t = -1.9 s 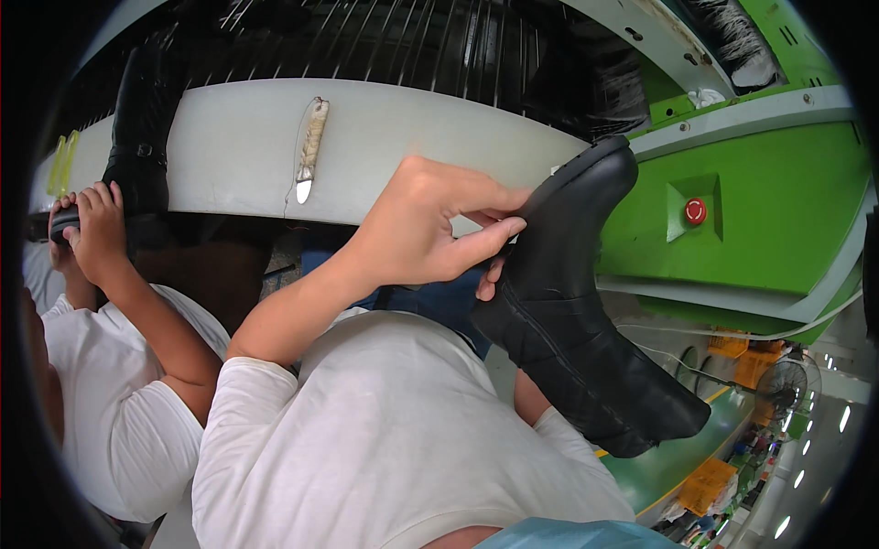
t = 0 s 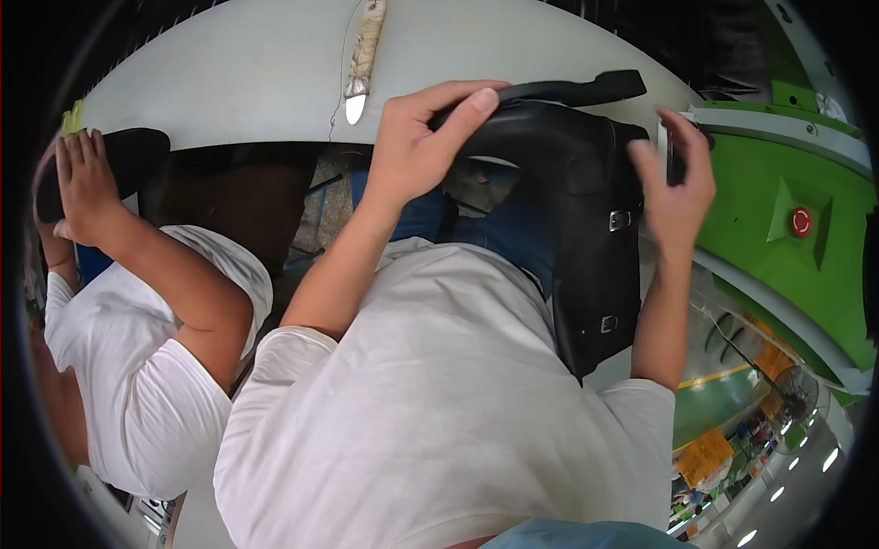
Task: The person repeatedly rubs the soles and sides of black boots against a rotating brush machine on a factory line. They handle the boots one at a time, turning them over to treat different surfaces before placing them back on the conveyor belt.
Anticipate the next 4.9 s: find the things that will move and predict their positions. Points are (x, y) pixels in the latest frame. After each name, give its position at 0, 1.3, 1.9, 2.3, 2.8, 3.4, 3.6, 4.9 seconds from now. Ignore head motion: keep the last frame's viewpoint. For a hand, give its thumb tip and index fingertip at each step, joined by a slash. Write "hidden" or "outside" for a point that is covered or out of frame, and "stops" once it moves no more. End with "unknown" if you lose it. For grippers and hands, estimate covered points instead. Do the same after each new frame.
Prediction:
black quilted boot with sole: (584, 199) (530, 51) (573, 76) (581, 82) (582, 71) (568, 64) (565, 60) (558, 66)
left hand: (495, 101)/(501, 88) (525, 247)/(539, 180) (528, 158)/(561, 144) (546, 171)/(571, 150) (562, 171)/(577, 146) (558, 173)/(575, 145) (537, 154)/(561, 122) (489, 149)/outside
right hand: (625, 141)/(665, 109) (667, 39)/(594, 20) (576, 202)/(619, 180) (585, 195)/(610, 195) (588, 201)/(615, 186) (572, 184)/(601, 176) (582, 191)/(606, 175) (641, 134)/(623, 113)

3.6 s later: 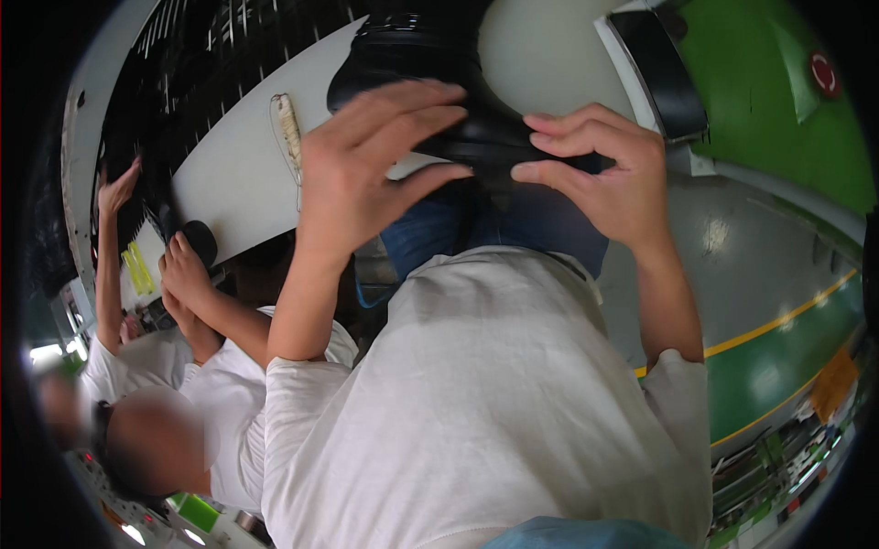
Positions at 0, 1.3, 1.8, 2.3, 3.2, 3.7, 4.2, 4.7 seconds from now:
black quilted boot with sole: (419, 58) (430, 60) (362, 34) (416, 30) (453, 27) (368, 83) (420, 71) (425, 69)
left hand: (457, 161)/(453, 121) (321, 243)/(203, 32) (397, 77)/outside (503, 101)/outside (536, 138)/outside (359, 25)/(348, 31) (484, 181)/(449, 108) (494, 187)/(455, 114)
right hand: (527, 172)/(544, 141) (559, 70)/(535, 55) (689, 5)/outside outside (698, 24)/outside (512, 180)/(500, 39) (534, 158)/(535, 119) (528, 168)/(541, 143)

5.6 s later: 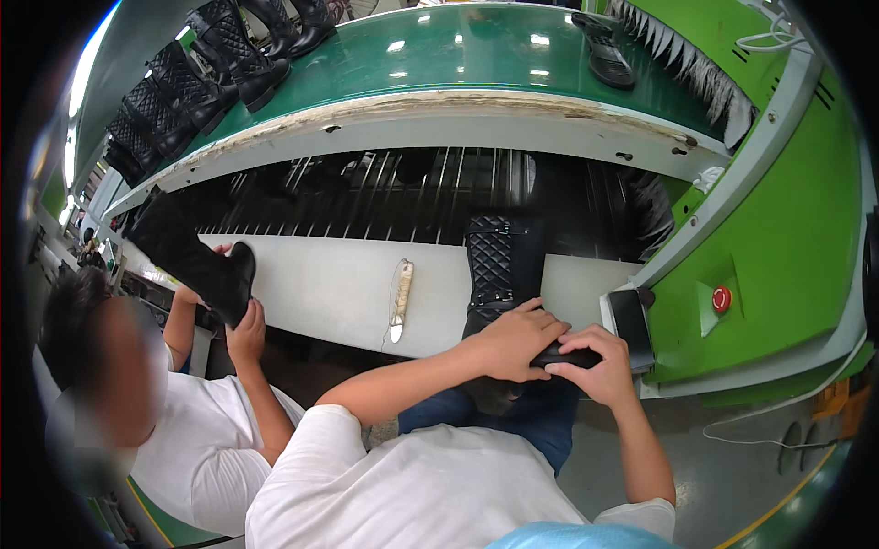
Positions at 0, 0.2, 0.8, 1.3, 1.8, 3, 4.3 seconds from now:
black quilted boot with sole: (505, 285) (509, 287) (497, 310) (502, 311) (504, 310) (569, 335) (642, 334)
left hand: (544, 375)/(566, 329) (555, 370)/(579, 313) (458, 370)/(427, 331) (485, 366)/(480, 326) (485, 359)/(478, 329) (368, 300)/(446, 340) (659, 279)/(641, 263)
right hand: (551, 367)/(565, 350) (592, 354)/(630, 306) (517, 379)/(519, 345) (509, 362)/(507, 354) (512, 354)/(531, 293) (620, 353)/(631, 316) (660, 229)/(671, 254)

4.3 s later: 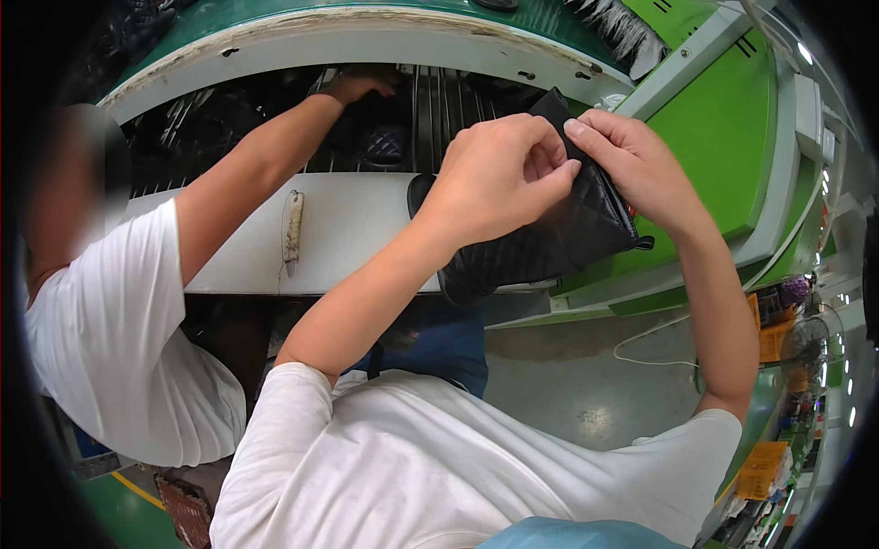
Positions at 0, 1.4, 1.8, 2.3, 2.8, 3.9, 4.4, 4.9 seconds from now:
black quilted boot with sole: (556, 226) (503, 252) (384, 136) outside outside hidden hidden hidden
black rubber sole: hidden outside outside outside outside outside (396, 212) (363, 233)
left hand: (571, 171)/(550, 159) (426, 302)/(451, 255) (409, 254)/(394, 199) outside outside outside (390, 131)/(381, 116) (359, 174)/(351, 158)
right hand: (571, 125)/(579, 154) (550, 204)/(563, 200) (639, 127)/(626, 120) (399, 239)/(400, 234) (402, 274)/(405, 270) (399, 236)/(402, 234) (484, 120)/(503, 119) (472, 100)/(489, 75)

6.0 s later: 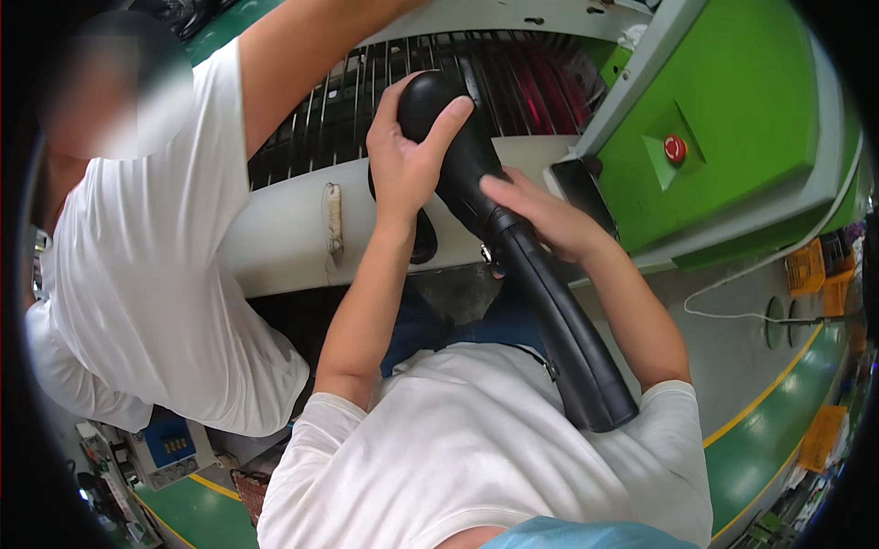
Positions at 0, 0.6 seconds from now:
black boot upper without sole: (515, 247) (397, 179)
left hand: (468, 104)/(434, 81) (418, 92)/(454, 82)
right hand: (486, 185)/(483, 182) (532, 165)/(505, 205)

